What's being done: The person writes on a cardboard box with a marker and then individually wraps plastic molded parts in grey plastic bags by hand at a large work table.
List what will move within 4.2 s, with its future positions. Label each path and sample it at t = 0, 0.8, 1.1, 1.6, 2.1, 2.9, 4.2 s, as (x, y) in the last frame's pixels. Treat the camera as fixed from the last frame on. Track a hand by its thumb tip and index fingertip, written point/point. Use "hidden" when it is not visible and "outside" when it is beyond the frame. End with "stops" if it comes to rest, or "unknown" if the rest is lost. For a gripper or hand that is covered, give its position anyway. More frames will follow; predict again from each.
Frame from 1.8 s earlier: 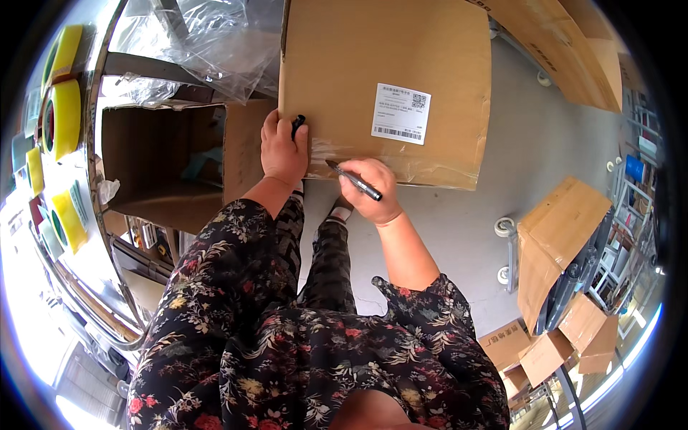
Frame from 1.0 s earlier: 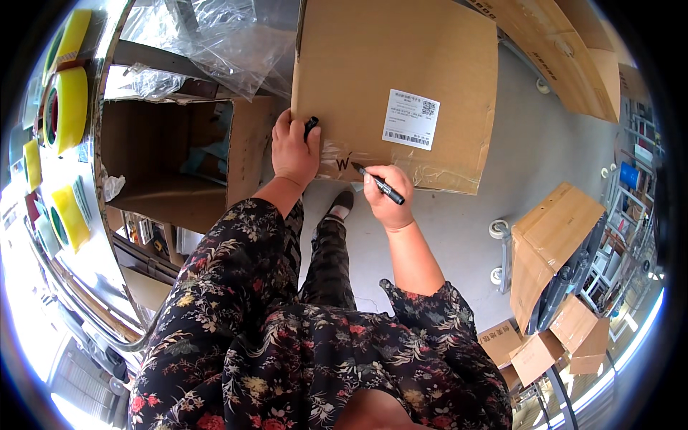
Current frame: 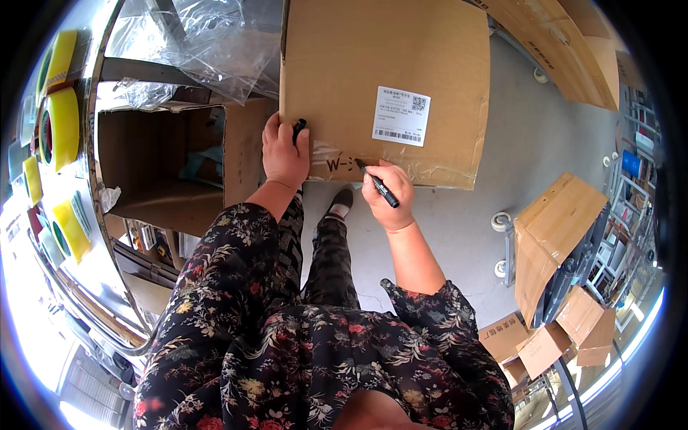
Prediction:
black marker pen: (378, 185) (387, 186) (388, 187) (388, 190) (394, 189) (403, 187) (406, 193)
right hand: (367, 175)/(374, 169) (373, 176)/(378, 173) (373, 179)/(378, 175) (374, 179)/(379, 176) (380, 178)/(387, 176) (392, 178)/(398, 173) (393, 183)/(398, 181)

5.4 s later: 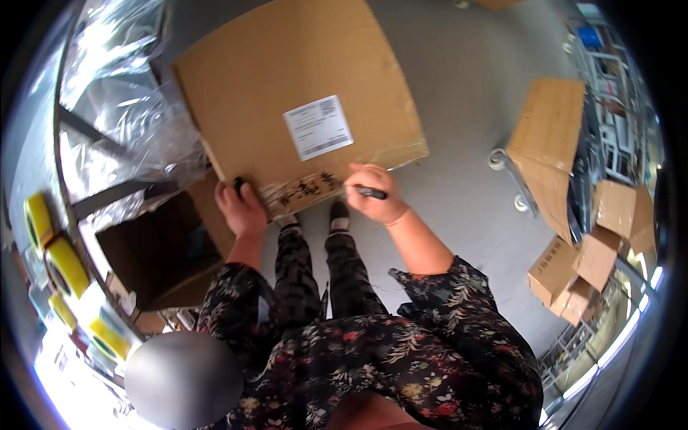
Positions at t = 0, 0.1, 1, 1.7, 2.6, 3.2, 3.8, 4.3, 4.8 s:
black marker pen: (365, 190) (364, 188) (371, 187) (377, 181) (375, 188) (379, 182) (387, 174) (396, 173) (395, 171)
right hand: (347, 189)/(350, 185) (346, 185)/(349, 180) (355, 185)/(358, 180) (360, 179)/(364, 172) (359, 188)/(361, 183) (363, 176)/(367, 172) (371, 170)/(376, 166) (378, 168)/(382, 164) (379, 166)/(385, 163)

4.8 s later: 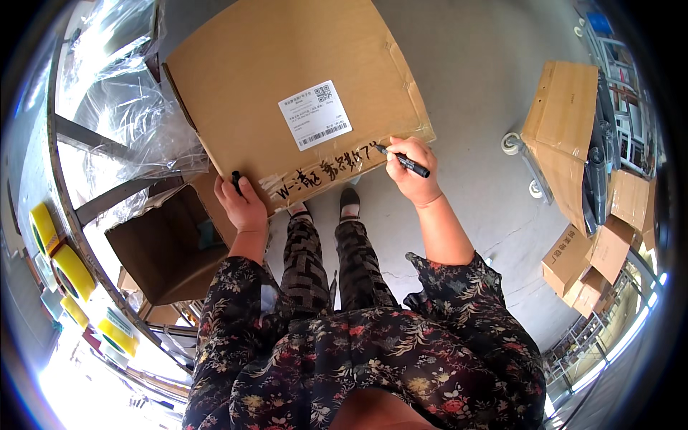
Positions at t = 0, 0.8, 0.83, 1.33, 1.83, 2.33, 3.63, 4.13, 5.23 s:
black marker pen: (404, 160) (411, 163) (415, 160) (476, 169) outside (431, 397) (86, 64) (44, 175) (48, 195)
black marker cap: (237, 182) (235, 182) (234, 182) (243, 178) (320, 343) (384, 340) hidden (66, 173) hidden
left hand: (243, 178)/(230, 174) (242, 178)/(230, 175) (243, 178)/(230, 174) (251, 175)/(237, 167) (334, 351)/(317, 338) (368, 343)/(378, 330) (121, 81)/(125, 81) (65, 169)/(66, 177) unknown
right hand: (388, 154)/(394, 151) (394, 156)/(398, 153) (396, 154)/(400, 150) (464, 158)/(463, 155) (450, 376)/(442, 355) (405, 353)/(393, 337) (176, 30)/(179, 32) outside/(161, 3) unknown

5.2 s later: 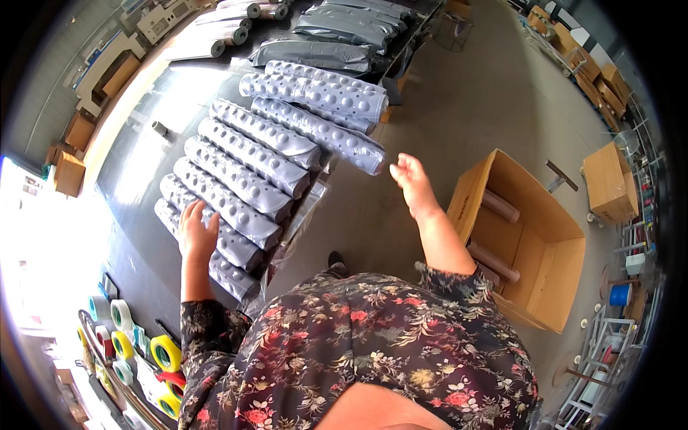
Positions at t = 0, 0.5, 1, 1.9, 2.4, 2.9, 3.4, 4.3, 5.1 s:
rolled lavender bumpy mat: (313, 95) (310, 93) (327, 106) (405, 83) (395, 91) (371, 49) (396, 25) (413, 22) (346, 33)
rolled lavender bumpy mat: (327, 77) (327, 77) (327, 77) (327, 77) (327, 77) (314, 95) (306, 117) (263, 132) (263, 132)
rolled lavender bumpy mat: (342, 118) (342, 118) (342, 118) (342, 118) (342, 118) (293, 99) (285, 121) (256, 150) (256, 150)
rolled lavender bumpy mat: (319, 134) (319, 134) (319, 134) (319, 134) (319, 134) (319, 134) (272, 130) (259, 174) (259, 174)
grey plastic-wrapped roll package: (317, 55) (317, 55) (317, 55) (317, 55) (317, 55) (317, 55) (317, 55) (327, 39) (350, 19)
left hand: (215, 216)/(201, 203) (298, 126)/(291, 124) (263, 97)/(245, 113) (429, 64)/(410, 34) (365, 22)/(371, 18) (341, 93)/(329, 98) (324, 107)/(315, 111) (329, 54)/(308, 63) (298, 73)/(278, 71)
right hand: (391, 168)/(397, 158) (364, 109)/(372, 93) (397, 127)/(380, 119) (412, 137)/(401, 127) (413, 133)/(407, 122) (415, 112)/(404, 96) (426, 83)/(415, 74) (447, 67)/(437, 62) (390, 60)/(376, 64)

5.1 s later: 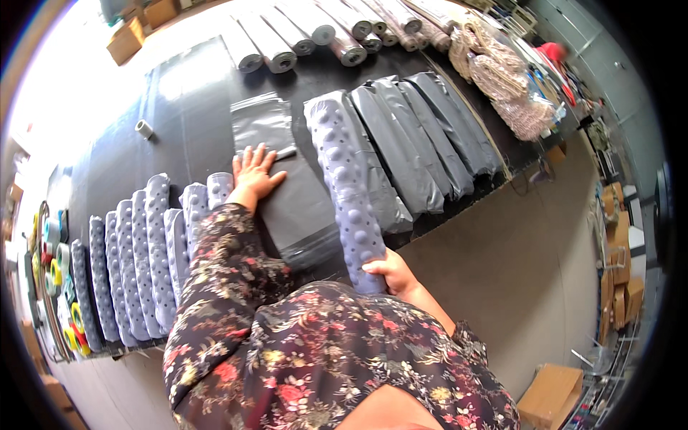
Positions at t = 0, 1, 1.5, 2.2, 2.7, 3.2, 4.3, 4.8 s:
rolled lavender bumpy mat: (347, 191) (356, 210) (358, 259) (362, 257) (359, 240) (351, 264) hidden hidden
grey plastic mailing bag: (288, 193) (280, 181) (280, 178) (291, 173) (305, 169) (322, 193) (309, 178) (304, 181)
left hand: (287, 174)/(274, 151) (290, 219)/(287, 217) (289, 206)/(284, 205) (292, 196)/(276, 196) (321, 207)/(331, 207) (328, 270)/(325, 265) (340, 276)/(338, 276) (325, 275)/(321, 275)
right hand: (369, 267)/(358, 249) (382, 247)/(358, 236) (408, 312)/(402, 276) (415, 310)/(400, 284) (379, 284)/(374, 250) (351, 277)/(358, 245) (346, 211)/(335, 189) (357, 247)/(342, 221)

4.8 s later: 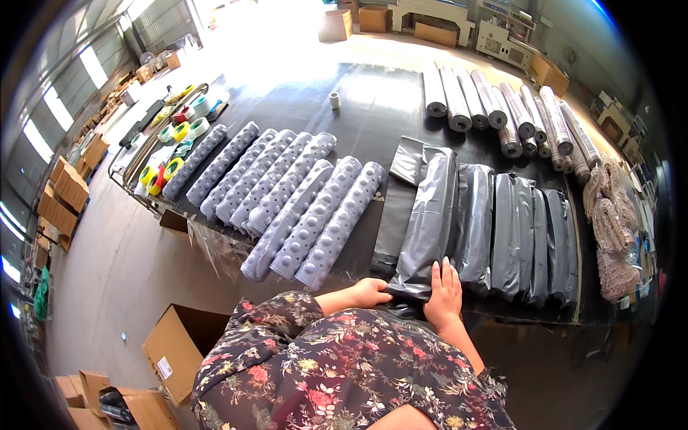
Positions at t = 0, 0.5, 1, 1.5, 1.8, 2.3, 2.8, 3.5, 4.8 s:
grey plastic mailing bag: (428, 220) (426, 231) (426, 233) (426, 231) (422, 234) (423, 241) (425, 250) (424, 237) (437, 209)
left hand: (391, 299)/(386, 299) (383, 308)/(382, 305) (383, 305)/(379, 307) (386, 315)/(384, 313) (379, 317)/(380, 315) (377, 322)/(376, 319) (364, 304)/(375, 289) (381, 283)/(400, 278) (416, 244)/(418, 243)
right hand: (430, 295)/(436, 265) (422, 315)/(436, 294) (429, 313)/(430, 308) (398, 311)/(397, 301) (385, 310)/(387, 302) (380, 318)/(384, 314) (437, 386)/(439, 383) (434, 297)/(422, 284) (425, 233)/(443, 243)

